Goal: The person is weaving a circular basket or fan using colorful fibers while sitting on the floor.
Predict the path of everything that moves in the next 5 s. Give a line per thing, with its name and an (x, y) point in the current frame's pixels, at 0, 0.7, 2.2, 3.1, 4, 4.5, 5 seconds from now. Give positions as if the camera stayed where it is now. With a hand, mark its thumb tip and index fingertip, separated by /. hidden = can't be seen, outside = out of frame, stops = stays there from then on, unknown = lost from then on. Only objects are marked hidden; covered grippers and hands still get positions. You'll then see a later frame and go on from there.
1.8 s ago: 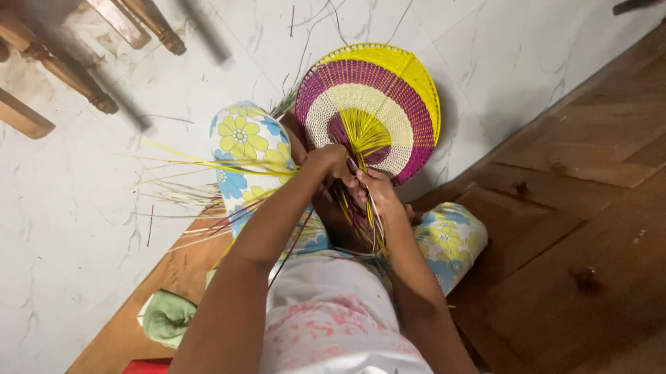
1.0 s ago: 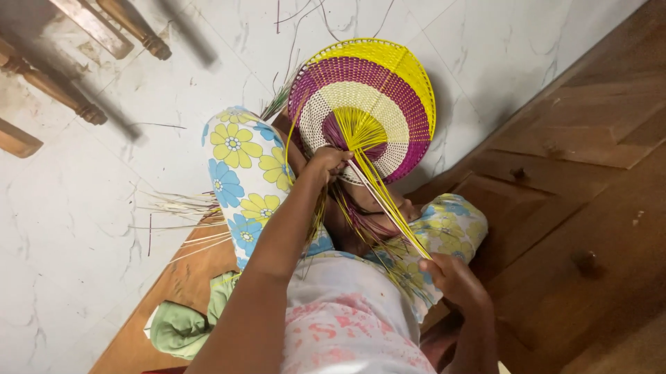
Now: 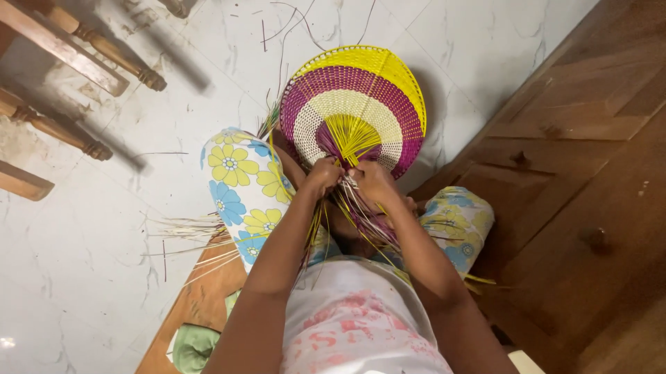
left hand: (343, 170)/(341, 165) (344, 162)/(340, 170) (334, 162)/(318, 159) (340, 161)/(329, 168) (342, 166)/(328, 169) (327, 160)/(334, 167) (339, 170)/(334, 172)
right hand: (351, 174)/(353, 175) (355, 155)/(360, 170) (364, 155)/(363, 157) (353, 174)/(355, 173) (355, 176)/(363, 163) (334, 179)/(337, 166) (332, 215)/(320, 197)

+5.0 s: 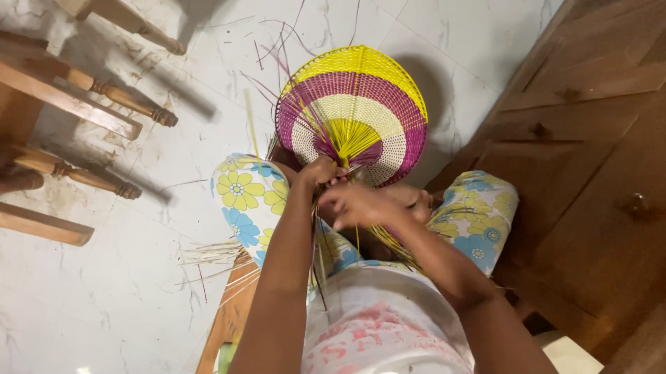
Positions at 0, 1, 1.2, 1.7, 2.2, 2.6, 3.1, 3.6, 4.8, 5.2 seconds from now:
round yellow, purple and cream woven fan: (351, 115) (352, 115) (350, 117) (353, 120) (358, 124) (354, 120) (351, 122) (348, 120) (336, 114) (334, 116)
left hand: (345, 170)/(340, 173) (353, 168)/(347, 177) (348, 174)/(343, 178) (350, 172)/(342, 168) (346, 183)/(341, 190) (339, 168)/(335, 172) (339, 181)/(335, 189) (236, 239)/(225, 213) (345, 177)/(333, 172) (327, 182)/(325, 178)
right hand: (337, 218)/(322, 202) (370, 203)/(368, 199) (351, 169)/(350, 171) (350, 184)/(348, 189) (348, 192)/(347, 194) (342, 204)/(345, 204) (349, 163)/(351, 186) (343, 176)/(349, 183) (343, 162)/(344, 175) (341, 180)/(348, 179)

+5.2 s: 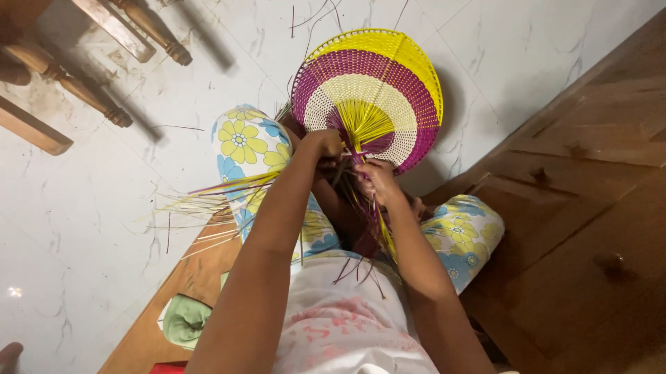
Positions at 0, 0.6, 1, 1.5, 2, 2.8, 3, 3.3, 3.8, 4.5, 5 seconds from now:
round yellow, purple and cream woven fan: (366, 103) (368, 108) (372, 107) (370, 110) (372, 107) (373, 107) (374, 109) (380, 110) (383, 109) (381, 105) (377, 105)
left hand: (338, 166)/(337, 162) (333, 167)/(327, 162) (278, 206)/(282, 201) (348, 147)/(343, 146) (349, 160)/(338, 146) (358, 168)/(355, 174) (351, 168)/(346, 178) (364, 160)/(355, 169) (361, 162)/(357, 168) (353, 167)/(349, 154) (215, 170)/(197, 146)
right hand: (357, 165)/(363, 167) (354, 162)/(359, 169) (355, 155)/(358, 163) (355, 155)/(358, 168) (353, 163)/(357, 167) (361, 169)/(361, 175) (369, 190)/(367, 198) (396, 245)/(396, 240) (371, 163)/(368, 169) (364, 154)/(362, 163) (359, 160)/(358, 163)

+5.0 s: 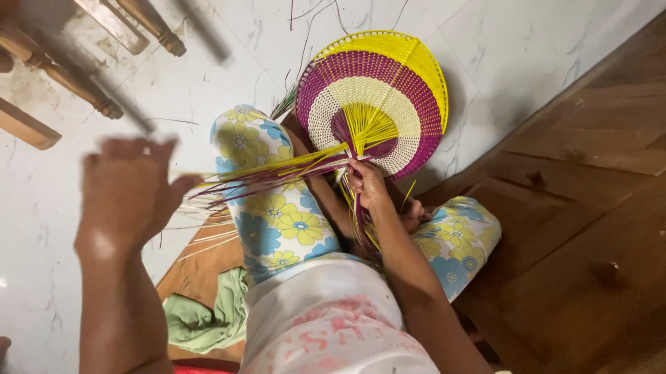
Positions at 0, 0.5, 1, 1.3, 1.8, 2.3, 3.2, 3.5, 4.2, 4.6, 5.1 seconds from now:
left hand: (207, 175)/(187, 149) (342, 164)/(335, 155) (334, 162)/(331, 153) (339, 159)/(335, 151) (373, 152)/(367, 156) (341, 150)/(335, 147) (353, 152)/(348, 139) (343, 150)/(338, 145) (347, 149)/(341, 144) (342, 151)/(328, 153) (339, 154)/(330, 155)

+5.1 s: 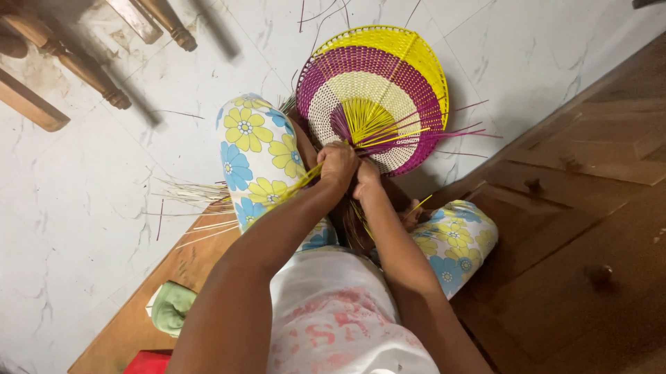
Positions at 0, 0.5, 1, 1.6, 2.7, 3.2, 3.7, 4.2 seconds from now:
left hand: (341, 151)/(332, 151) (345, 159)/(341, 164) (353, 166)/(347, 158) (373, 155)/(378, 141) (348, 137)/(339, 96) (336, 169)/(328, 157) (359, 169)/(344, 168) (258, 152)/(252, 147)

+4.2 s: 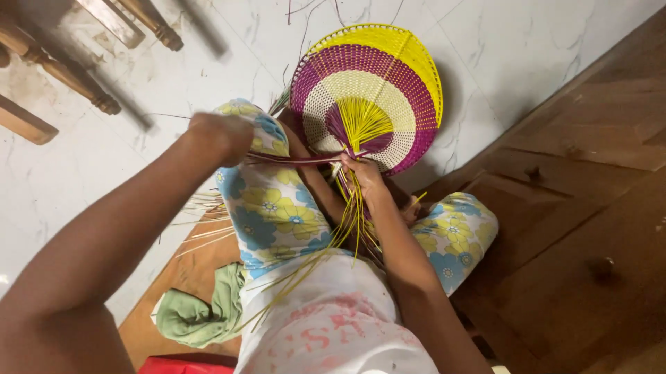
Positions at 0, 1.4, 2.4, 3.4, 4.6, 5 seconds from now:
round yellow, purple and cream woven fan: (366, 100) (379, 103) (376, 103) stops
left hand: (249, 157)/(243, 152) (353, 157)/(350, 163) (357, 160)/(351, 164) (353, 163)/(353, 162) (360, 151)/(344, 152) (358, 153)/(342, 151)
right hand: (343, 148)/(346, 165) (413, 289)/(423, 267) (362, 162)/(362, 162) (360, 151)/(362, 156) (354, 175)/(361, 176) (362, 161)/(364, 160)

